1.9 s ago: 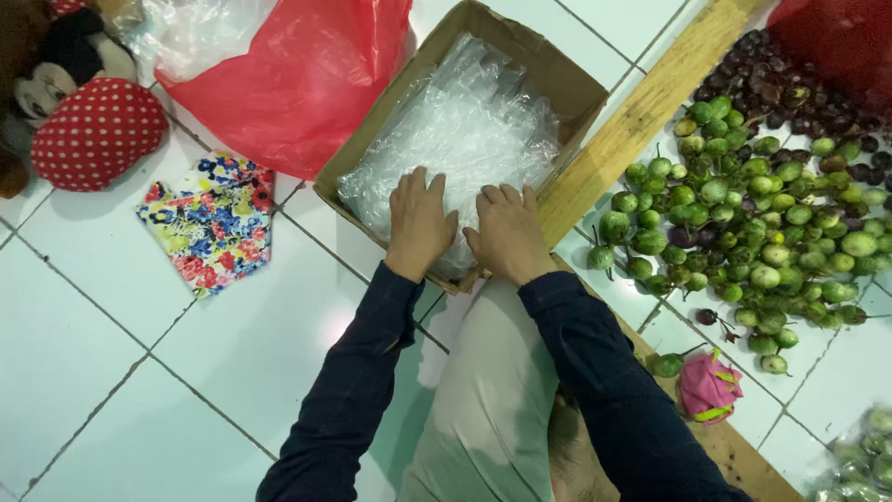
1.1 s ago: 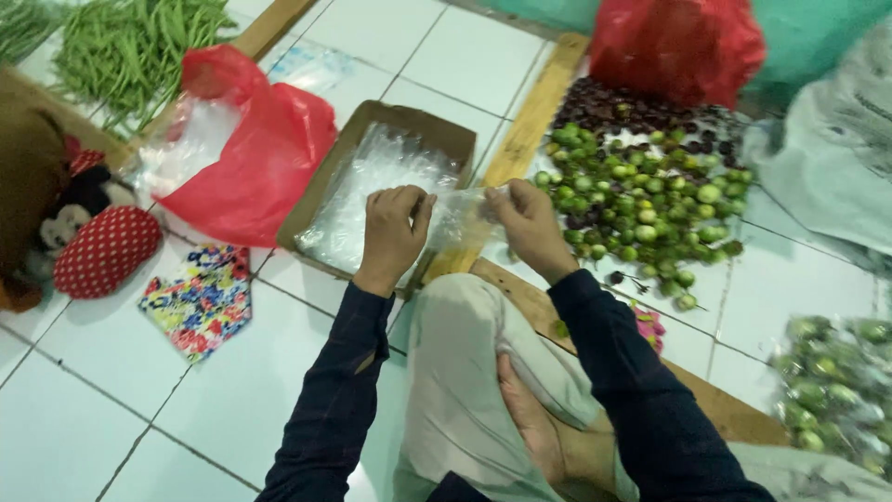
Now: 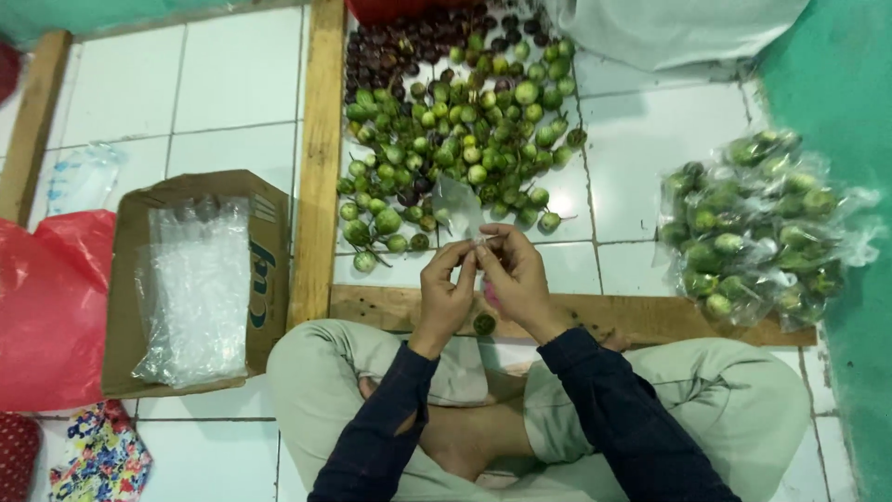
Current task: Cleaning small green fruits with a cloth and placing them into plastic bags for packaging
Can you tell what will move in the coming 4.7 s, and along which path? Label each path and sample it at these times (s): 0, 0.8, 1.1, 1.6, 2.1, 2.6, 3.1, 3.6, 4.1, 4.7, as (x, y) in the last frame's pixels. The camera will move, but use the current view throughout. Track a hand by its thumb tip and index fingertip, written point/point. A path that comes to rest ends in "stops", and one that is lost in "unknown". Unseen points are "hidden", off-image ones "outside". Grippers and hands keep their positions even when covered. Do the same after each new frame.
small clear plastic bag: (459, 212) (450, 239) (472, 246) (461, 235) (442, 237) (444, 235) (447, 238) (447, 242) (473, 262) (464, 257)
small green fruit: (460, 297) (460, 297) (460, 297) (460, 297) (461, 294) (464, 291) (461, 262) (493, 255) hidden hidden
small green fruit: (484, 323) (484, 323) (484, 323) (484, 323) (484, 323) (484, 323) (484, 323) (484, 323) (484, 323) (477, 295)
left hand: (470, 249)/(481, 245) (444, 247)/(446, 235) (473, 272)/(468, 249) (445, 253)/(444, 241) (413, 239)/(416, 241) (409, 237)/(415, 241) (435, 249)/(435, 235) (469, 255)/(475, 247) (455, 250)/(463, 243) (445, 244)/(455, 239)
right hand: (481, 247)/(479, 233) (468, 263)/(467, 238) (489, 252)/(488, 231) (486, 251)/(489, 235) (474, 303)/(454, 285) (470, 303)/(463, 283) (457, 275)/(461, 254) (484, 260)/(488, 244) (491, 250)/(491, 256) (493, 327)/(487, 321)

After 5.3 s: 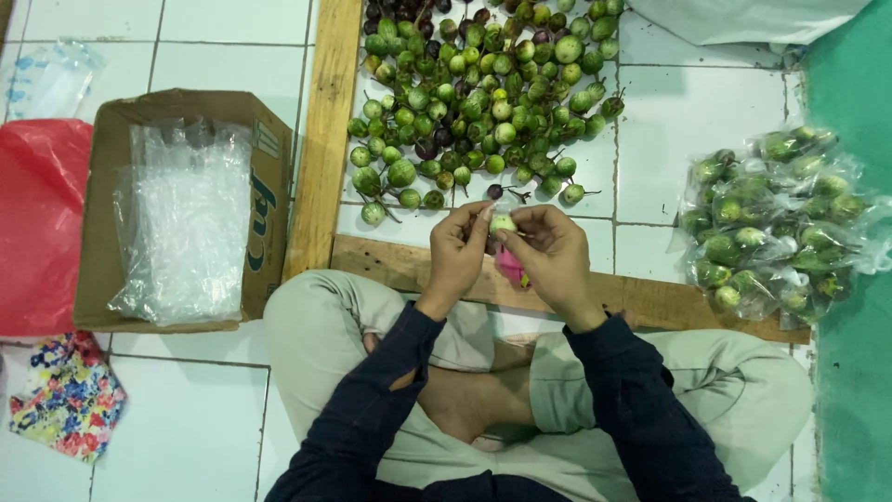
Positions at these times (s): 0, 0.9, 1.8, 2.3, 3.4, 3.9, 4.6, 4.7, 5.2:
small clear plastic bag: (500, 220) (495, 223) (482, 221) (493, 212) (499, 222) (495, 221) stops
small green fruit: hidden hidden (449, 282) (496, 220) (504, 222) (497, 220) (490, 211) (484, 212) hidden
left hand: (482, 211)/(494, 207) (480, 213)/(482, 202) (462, 203)/(466, 195) (473, 210)/(480, 203) (490, 224)/(491, 203) (482, 218)/(484, 200) (463, 210)/(472, 198) (462, 206)/(471, 197) (469, 202)/(475, 196)
right hand: (500, 233)/(516, 218) (510, 222)/(513, 217) (452, 294)/(450, 282) (482, 225)/(504, 213) (492, 220)/(507, 220) (515, 211)/(510, 214) (530, 208)/(519, 214) (523, 209)/(515, 213) (499, 228)/(513, 239)

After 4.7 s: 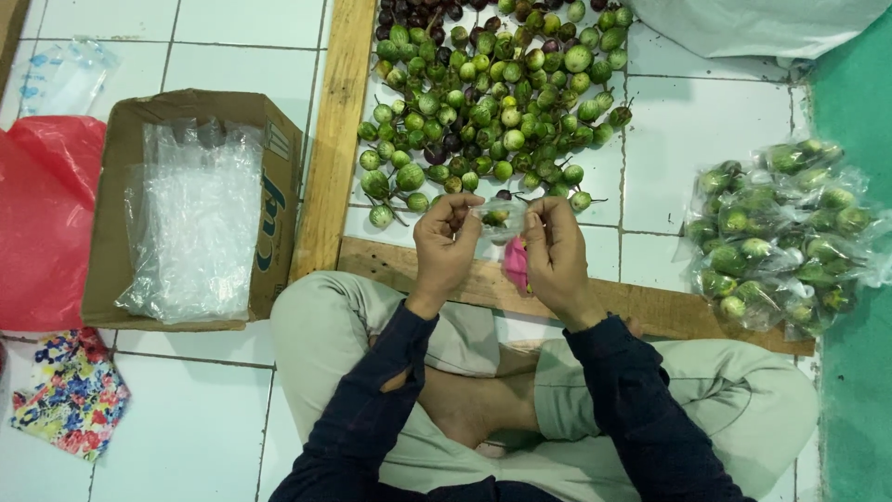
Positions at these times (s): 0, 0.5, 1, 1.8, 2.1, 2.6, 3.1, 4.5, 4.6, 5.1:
small clear plastic bag: (500, 223) (500, 228) (497, 239) (495, 240) (505, 244) (507, 233) (507, 250) (550, 262) (549, 269) (507, 330)
left hand: (473, 211)/(482, 203) (480, 207)/(486, 202) (517, 261)/(527, 224) (500, 252)/(499, 214) (503, 244)/(493, 243) (489, 237)/(488, 236) (506, 251)/(508, 246) (517, 280)/(543, 280) (514, 283)/(540, 282) (519, 360)/(517, 353)
right hand: (535, 215)/(526, 219) (509, 234)/(523, 244) (494, 238)/(497, 249) (515, 222)/(503, 224) (524, 241)/(494, 220) (502, 277)/(502, 254) (492, 290)/(503, 278) (613, 186)/(598, 214) (670, 185)/(641, 210) (532, 324)/(504, 303)

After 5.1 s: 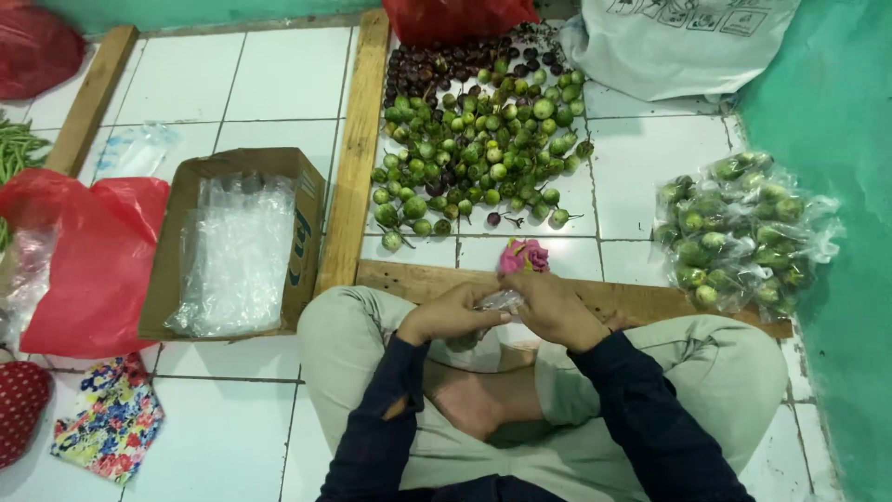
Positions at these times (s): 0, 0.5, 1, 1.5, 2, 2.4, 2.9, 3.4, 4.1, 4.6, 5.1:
small clear plastic bag: (499, 304) (511, 294) (533, 351) (635, 287) (713, 239) (812, 220) (820, 213) (812, 201) hidden hidden hidden
left hand: (509, 321)/(508, 318) (501, 294)/(500, 288) (557, 319)/(561, 316) (572, 259)/(564, 257) (708, 255)/(689, 222) (819, 235)/(826, 186) (798, 238)/(824, 206) (669, 249)/(676, 221) (493, 293)/(491, 287) (503, 301)/(498, 295) (501, 317)/(500, 307)
right hand: (521, 301)/(496, 287) (526, 281)/(537, 303) (539, 309)/(531, 302) (571, 281)/(567, 255) (755, 231)/(779, 213) (855, 223)/(846, 215) (811, 223)/(831, 228) (772, 204)/(793, 191) (507, 281)/(514, 264) (509, 285)/(519, 257) (510, 274)/(512, 267)

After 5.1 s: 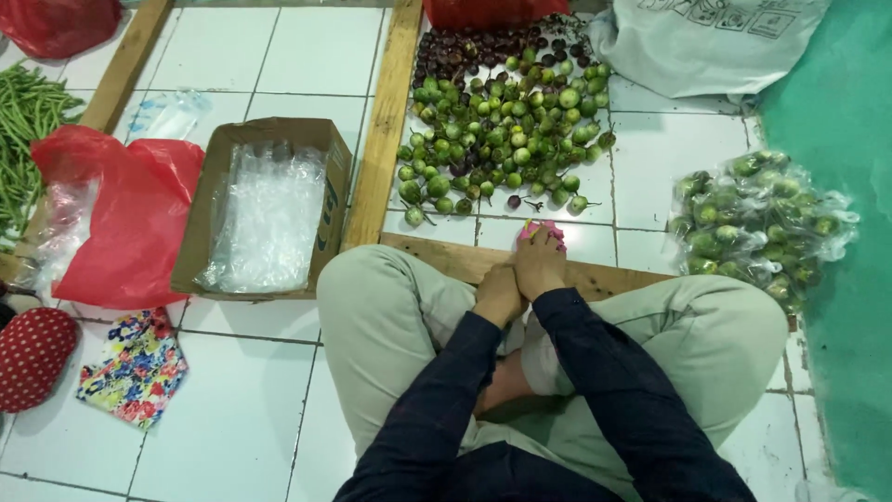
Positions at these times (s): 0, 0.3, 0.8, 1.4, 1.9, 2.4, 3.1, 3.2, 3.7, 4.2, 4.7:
pink cloth with yellow trim: (542, 237) (545, 235) (531, 235) (529, 195) (548, 200) (534, 198) (534, 193) (536, 191) (553, 187) (544, 200) (524, 201)
small green fruit: (463, 206) (463, 206) (462, 207) (495, 211) (528, 214) hidden hidden hidden (521, 211) (519, 226) hidden
left hand: (517, 291)/(516, 282) (512, 284)/(508, 260) (484, 197)/(459, 186) (505, 204)/(514, 209) (527, 192)/(535, 202) (520, 200)/(530, 210) (515, 200)/(523, 203) (521, 200)/(525, 201) (520, 199)/(519, 188) (541, 226)/(523, 183) (515, 210)/(518, 207)
right hand: (527, 253)/(528, 247) (523, 262)/(525, 242) (532, 248)/(534, 234) (513, 201)/(533, 172) (555, 184)/(541, 188) (520, 200)/(537, 176) (522, 188)/(528, 192) (525, 184)/(536, 198) (552, 168)/(552, 182) (534, 204)/(539, 185) (514, 211)/(524, 179)

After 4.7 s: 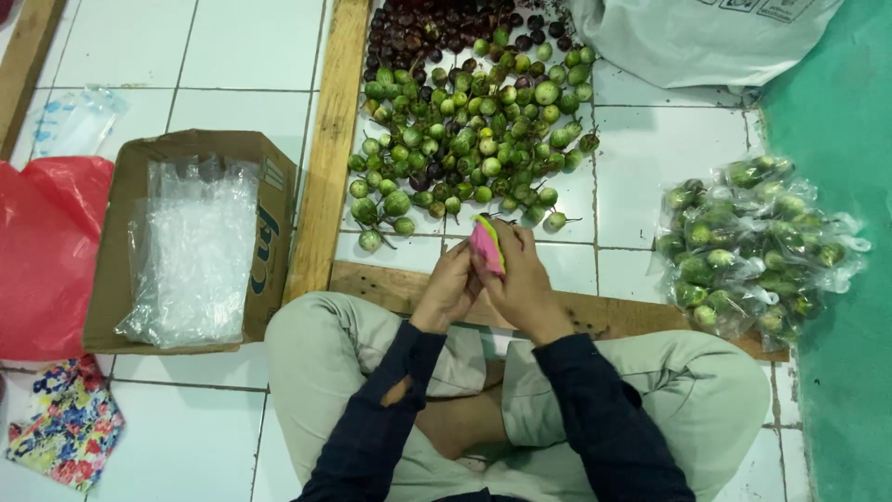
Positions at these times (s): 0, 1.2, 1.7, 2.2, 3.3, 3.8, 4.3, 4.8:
pink cloth with yellow trim: (488, 247) (546, 223) (522, 227) (514, 230) (487, 246) (520, 230) (497, 250) (538, 240)
small green fruit: hidden (490, 248) (500, 245) (485, 235) (473, 260) (478, 257) (484, 253) (470, 277)
left hand: (482, 241)/(487, 235) (484, 244)/(491, 234) (493, 243)/(503, 238) (479, 239)/(489, 221) (475, 239)/(478, 237) (507, 263)/(505, 250) (485, 245)/(489, 234) (486, 283)/(479, 279)
right hand: (474, 261)/(487, 220) (555, 215)/(554, 210) (514, 229)/(520, 226) (503, 235)/(518, 225) (489, 261)/(493, 244) (515, 230)/(521, 230) (487, 254)/(501, 241) (540, 226)/(548, 232)

